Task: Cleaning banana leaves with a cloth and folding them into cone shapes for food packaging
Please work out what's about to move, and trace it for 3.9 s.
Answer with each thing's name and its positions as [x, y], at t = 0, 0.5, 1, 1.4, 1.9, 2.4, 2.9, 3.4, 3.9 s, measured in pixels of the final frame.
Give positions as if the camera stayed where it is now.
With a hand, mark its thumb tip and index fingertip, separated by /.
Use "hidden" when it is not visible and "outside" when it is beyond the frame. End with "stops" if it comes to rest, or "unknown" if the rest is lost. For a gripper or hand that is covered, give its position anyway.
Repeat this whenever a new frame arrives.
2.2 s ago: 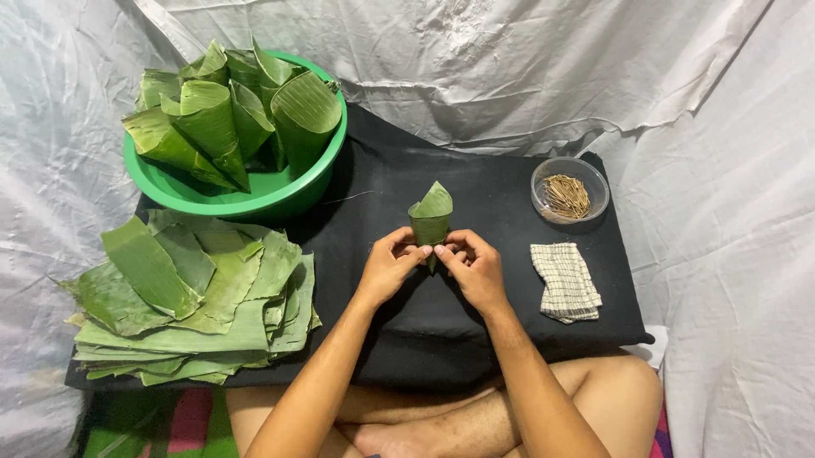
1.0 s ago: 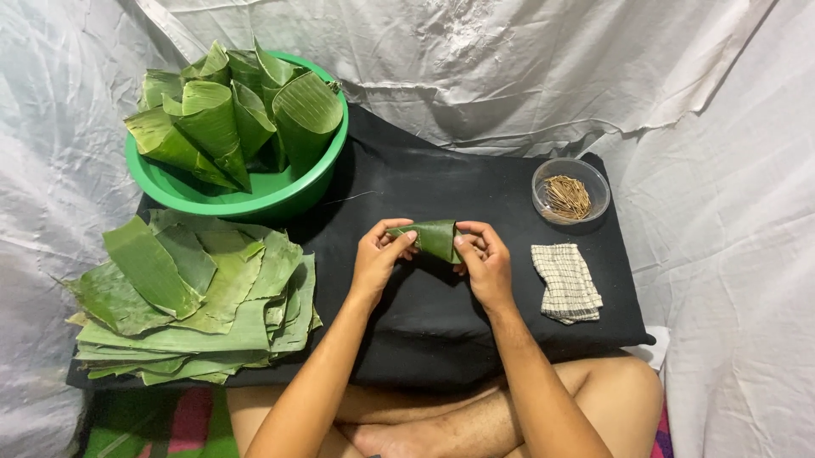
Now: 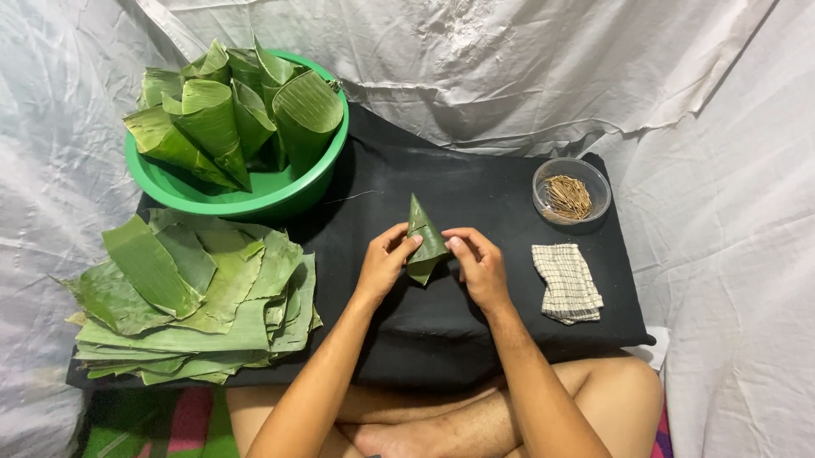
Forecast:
small folded banana leaf cone: [424, 242] [430, 233] [441, 255] [429, 247] [420, 228] [415, 221] [424, 221] [433, 224] [436, 223]
left hand: [422, 240]/[422, 229] [434, 252]/[427, 227] [436, 265]/[440, 247] [430, 243]/[424, 231] [427, 245]/[405, 220] [420, 241]/[395, 216] [425, 243]/[420, 228] [432, 251]/[430, 235] [430, 251]/[424, 234]
right hand: [454, 241]/[445, 236] [446, 246]/[447, 235] [465, 231]/[462, 225] [472, 232]/[470, 230] [463, 237]/[463, 234] [447, 247]/[449, 243] [439, 254]/[440, 255] [440, 251]/[444, 254] [445, 248]/[446, 244]

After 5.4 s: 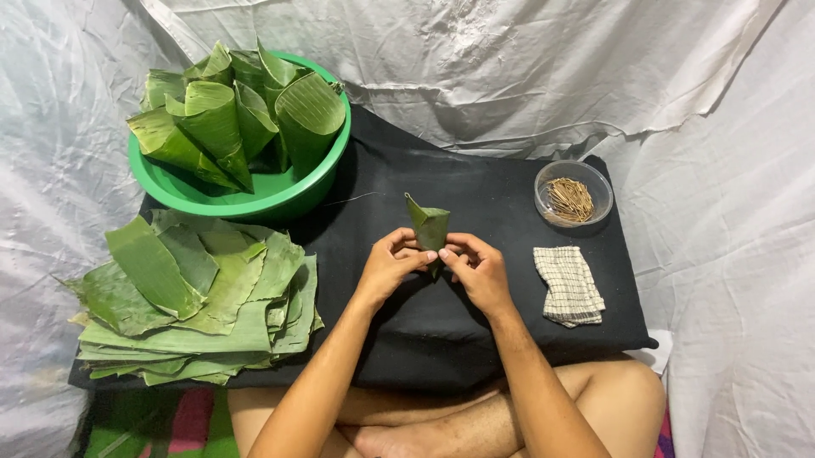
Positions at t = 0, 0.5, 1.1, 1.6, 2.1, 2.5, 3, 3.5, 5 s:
small folded banana leaf cone: [430, 229] [432, 228] [451, 237] [451, 243] [450, 242] [453, 243] [451, 236] [456, 226] [413, 245]
left hand: [434, 258]/[427, 238] [430, 254]/[423, 239] [441, 270]/[441, 248] [424, 246]/[421, 232] [413, 236]/[418, 228] [416, 238]/[422, 230] [411, 236]/[414, 229] [428, 253]/[423, 240] [437, 249]/[419, 225]
right hand: [442, 254]/[446, 239] [443, 253]/[445, 242] [447, 248]/[459, 227] [458, 237]/[464, 227] [459, 238]/[461, 226] [458, 236]/[460, 230] [447, 247]/[460, 220] [468, 235]/[470, 223] [436, 262]/[436, 244]

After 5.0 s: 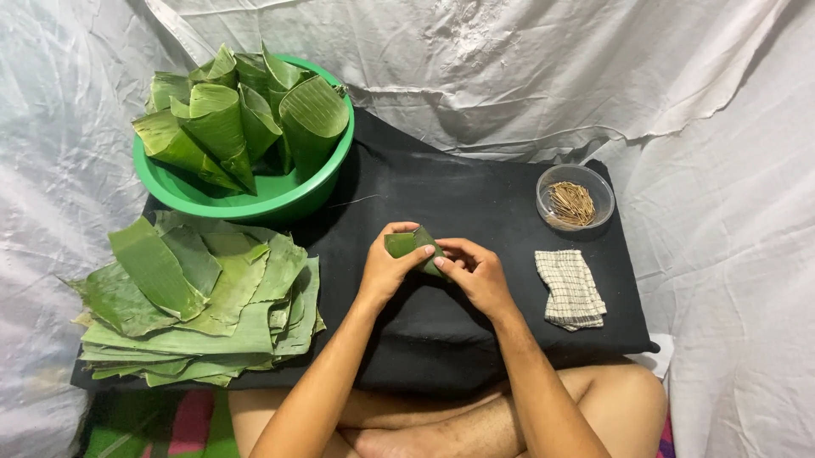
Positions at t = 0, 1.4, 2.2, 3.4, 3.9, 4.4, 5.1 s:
small folded banana leaf cone: [414, 247] [415, 240] [409, 228] [436, 239] [442, 242] [437, 236] [438, 236]
left hand: [438, 250]/[420, 226] [410, 231]/[398, 222] [422, 245]/[398, 224] [428, 256]/[422, 231] [430, 254]/[427, 235] [429, 252]/[422, 246] [431, 255]/[421, 245]
right hand: [437, 263]/[437, 245] [470, 238]/[460, 235] [458, 244]/[452, 237] [446, 252]/[450, 243] [457, 241]/[455, 240] [445, 251]/[453, 237] [440, 258]/[448, 240]

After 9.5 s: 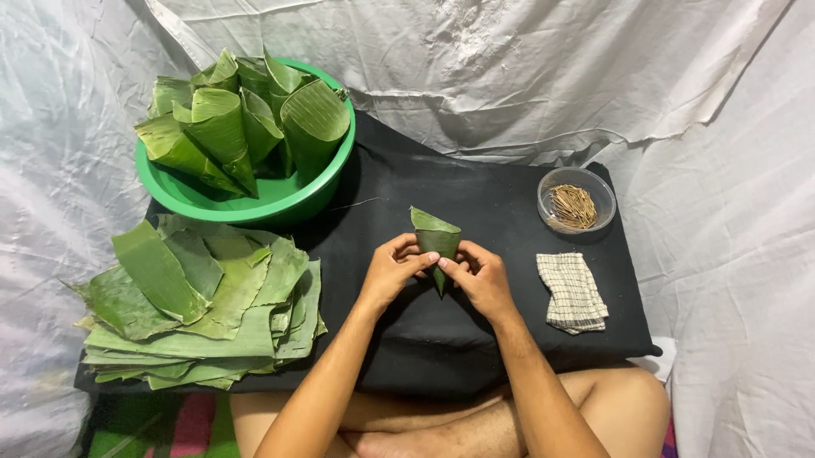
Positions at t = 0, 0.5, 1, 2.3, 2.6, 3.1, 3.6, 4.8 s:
small folded banana leaf cone: [438, 243] [445, 247] [454, 269] [431, 280] [431, 287] [431, 245] [417, 222] [424, 220]
left hand: [435, 259]/[430, 241] [441, 266]/[440, 250] [442, 278]/[441, 252] [448, 269]/[451, 243] [454, 286]/[456, 256] [436, 259]/[423, 225] [413, 238]/[398, 221] [428, 242]/[422, 233]
right hand: [442, 264]/[445, 252] [442, 260]/[455, 226] [454, 257]/[480, 216] [446, 261]/[452, 244] [456, 251]/[455, 251] [475, 239]/[472, 242] [462, 246]/[456, 243] [435, 273]/[431, 273]

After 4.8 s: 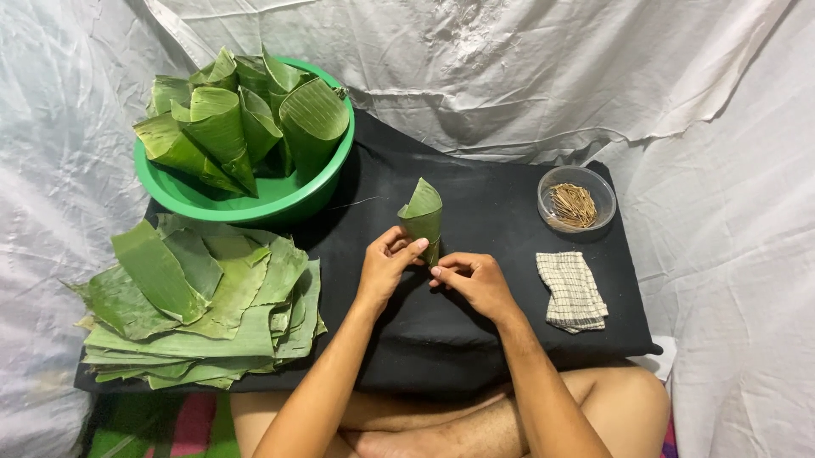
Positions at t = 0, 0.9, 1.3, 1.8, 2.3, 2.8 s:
small folded banana leaf cone: [423, 220] [440, 231] [373, 241] [218, 182] [152, 141] [165, 158]
left hand: [427, 243]/[421, 234] [436, 259]/[427, 236] [370, 270]/[364, 255] [224, 220]/[205, 197] [162, 167]/[125, 149] [164, 180]/[122, 164]
right hand: [435, 273]/[431, 273] [451, 247]/[457, 235] [386, 257]/[386, 246] [247, 199]/[240, 180] [178, 149]/[179, 139] [195, 164]/[200, 165]

